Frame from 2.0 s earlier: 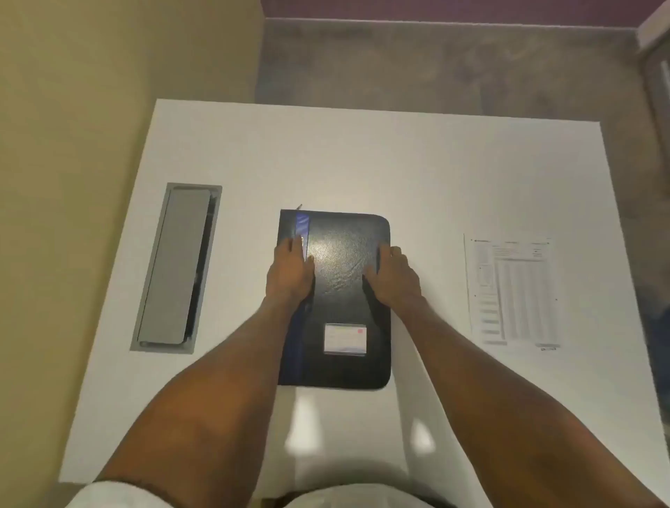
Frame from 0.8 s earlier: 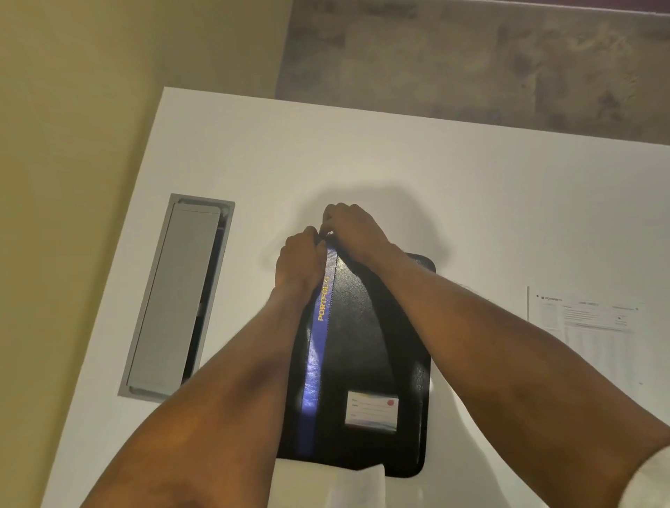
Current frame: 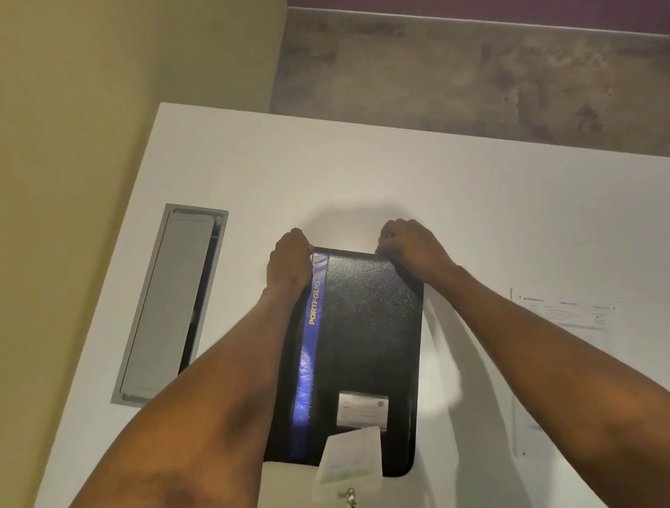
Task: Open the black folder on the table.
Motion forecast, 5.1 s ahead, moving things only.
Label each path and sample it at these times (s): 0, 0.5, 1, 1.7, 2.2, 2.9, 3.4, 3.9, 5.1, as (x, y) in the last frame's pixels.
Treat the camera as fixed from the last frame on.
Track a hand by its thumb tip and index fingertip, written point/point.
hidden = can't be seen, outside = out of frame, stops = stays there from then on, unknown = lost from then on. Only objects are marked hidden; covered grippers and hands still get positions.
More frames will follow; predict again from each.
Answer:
black zip folder with blue stripe: (349, 359) (346, 361) (345, 365) (347, 362) (346, 362) (349, 363) (346, 373) (342, 385) (277, 355)
left hand: (299, 248)/(303, 249) (297, 257)/(304, 254) (306, 267)/(309, 260) (363, 495)/(374, 423) (346, 504)/(350, 464) (359, 497)/(358, 463) unknown
right hand: (381, 259)/(380, 258) (430, 294)/(428, 294) (432, 355)/(429, 353) (434, 371)/(444, 397) (425, 464)/(419, 468) outside/(332, 505) unknown

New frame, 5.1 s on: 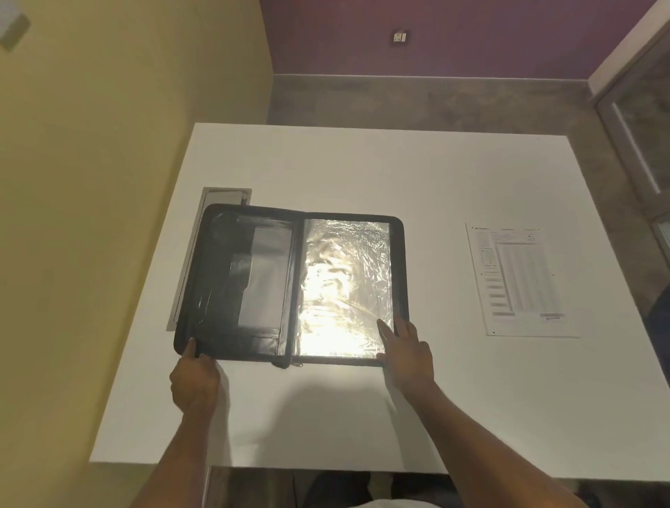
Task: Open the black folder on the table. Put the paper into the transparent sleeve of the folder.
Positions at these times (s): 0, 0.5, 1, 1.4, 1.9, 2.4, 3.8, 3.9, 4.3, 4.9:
printed white paper sheets: (519, 278) (519, 278) (519, 278) (519, 278) (520, 269) (512, 272) (555, 246) (556, 252) (548, 265) (533, 268)
left hand: (199, 358)/(191, 344) (216, 348)/(208, 336) (379, 287)/(362, 266) (479, 281)/(461, 266) (510, 288)/(484, 274) (493, 276)/(476, 280) (546, 242)/(545, 226) (543, 247)/(542, 236) (535, 261)/(536, 247) (516, 265)/(511, 257)
right hand: (381, 350)/(381, 317) (388, 343)/(393, 308) (483, 278)/(504, 251) (537, 277)/(559, 259) (544, 281)/(568, 264) (548, 288)/(567, 265) (592, 249)/(583, 243) (588, 256)/(579, 249) (571, 272)/(569, 263) (571, 267)/(558, 251)

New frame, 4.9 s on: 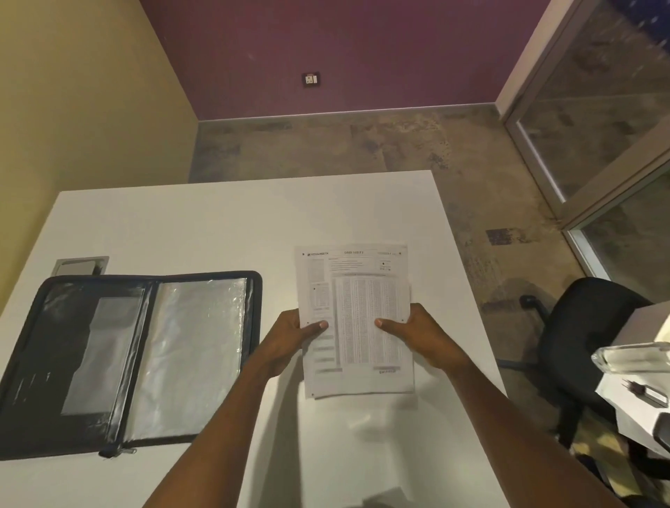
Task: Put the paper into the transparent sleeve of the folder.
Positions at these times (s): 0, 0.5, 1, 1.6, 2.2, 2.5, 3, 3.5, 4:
printed white paper sheets: (355, 319) (267, 334) (202, 305) (212, 262) (204, 226) (181, 201) (162, 213) (174, 226) (179, 234)
left hand: (327, 322)/(330, 311) (228, 337)/(238, 327) (165, 312)/(167, 310) (154, 283)/(159, 284) (165, 289)/(169, 291) (170, 286)/(173, 291) (171, 284)/(174, 286) (199, 284)/(198, 281) (224, 280)/(230, 282)
right hand: (375, 320)/(376, 301) (302, 329)/(300, 318) (238, 299)/(236, 294) (242, 266)/(241, 255) (236, 231)/(239, 225) (218, 205)/(221, 198) (199, 210)/(201, 206) (203, 227)/(205, 223) (206, 232)/(209, 228)

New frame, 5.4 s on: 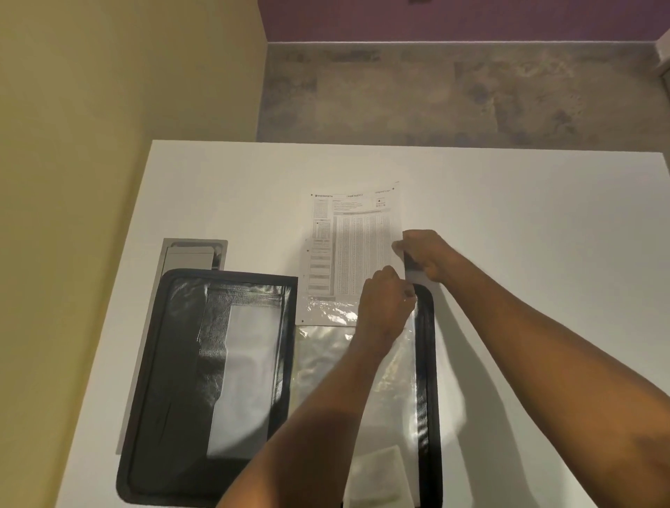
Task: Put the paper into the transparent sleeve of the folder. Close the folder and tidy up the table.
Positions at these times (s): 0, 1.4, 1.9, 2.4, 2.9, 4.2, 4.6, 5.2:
black zip folder with blue stripe: (287, 388) (287, 388) (286, 386) (286, 387) (286, 392) (294, 406) (314, 458) outside
printed white paper sheets: (351, 259) (349, 337) (345, 389) (355, 401) (355, 401) (355, 401) (379, 428) (442, 430)
left hand: (408, 296)/(411, 298) (399, 297)/(402, 310) (403, 300)/(406, 305) (411, 310)/(407, 306) (350, 400)/(356, 376) (150, 365)/(139, 365) (171, 400)/(169, 417) (393, 460)/(397, 428)
right hand: (395, 251)/(404, 250) (387, 265)/(388, 265) (357, 269)/(383, 306) (376, 290)/(405, 301) (419, 319)/(419, 313) (403, 458)/(416, 415) (388, 487)/(404, 439) outside/(427, 490)

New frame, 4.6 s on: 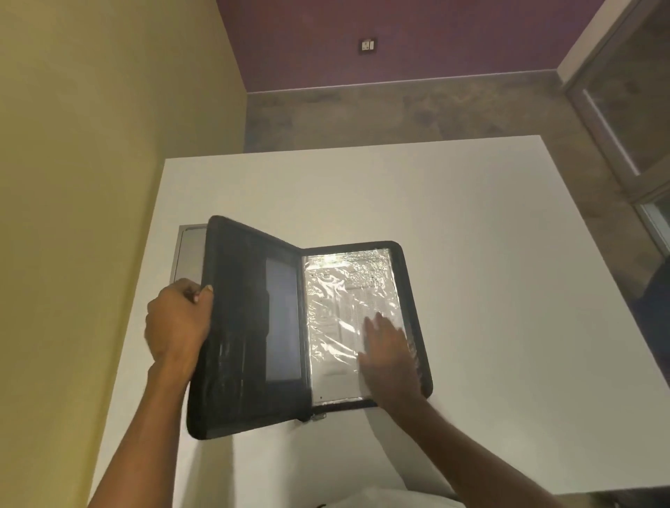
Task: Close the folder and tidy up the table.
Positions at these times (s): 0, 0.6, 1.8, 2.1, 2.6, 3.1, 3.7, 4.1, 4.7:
black zip folder with blue stripe: (305, 329) (364, 334) (368, 327) stops
printed white paper sheets: (354, 331) (393, 311) hidden hidden hidden hidden hidden hidden hidden
left hand: (206, 286)/(205, 300) (350, 296)/(352, 284) (313, 386)/(312, 373) (314, 426)/(315, 424) (310, 422)/(317, 436) (317, 424)/(321, 436) (308, 431)/(313, 439) (366, 432)/(361, 394) (375, 409)/(390, 376)
right hand: (360, 354)/(368, 322) (375, 339)/(369, 302) (397, 381)/(400, 376) (346, 430)/(343, 438) (332, 426)/(331, 429) (343, 423)/(344, 426) (421, 415)/(423, 420) (412, 418)/(411, 421) (433, 417)/(433, 425)

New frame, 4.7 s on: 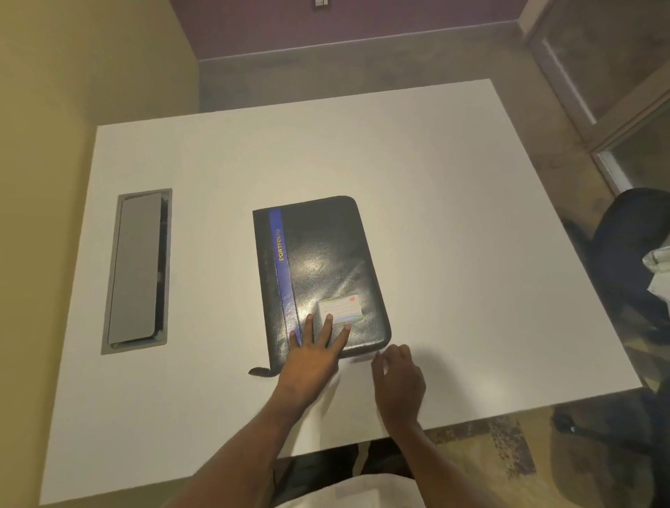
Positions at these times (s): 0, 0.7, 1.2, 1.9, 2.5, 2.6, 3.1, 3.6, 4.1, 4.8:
left hand: (328, 355)/(343, 323) (328, 367)/(328, 353) (341, 294)/(332, 265) (309, 211)/(299, 202) (316, 208)/(309, 203) (316, 208)/(309, 204) (313, 208)/(306, 202) (315, 202)/(313, 202) (275, 220)/(277, 213) (272, 212)/(278, 207)
right hand: (383, 356)/(384, 363) (379, 258)/(383, 262) (375, 242)/(378, 246) (375, 243)/(375, 246) (368, 202)/(367, 205) (362, 197)/(361, 199) (346, 194)/(345, 194) (332, 194)/(331, 196) (329, 195)/(330, 196) (275, 198)/(277, 202)

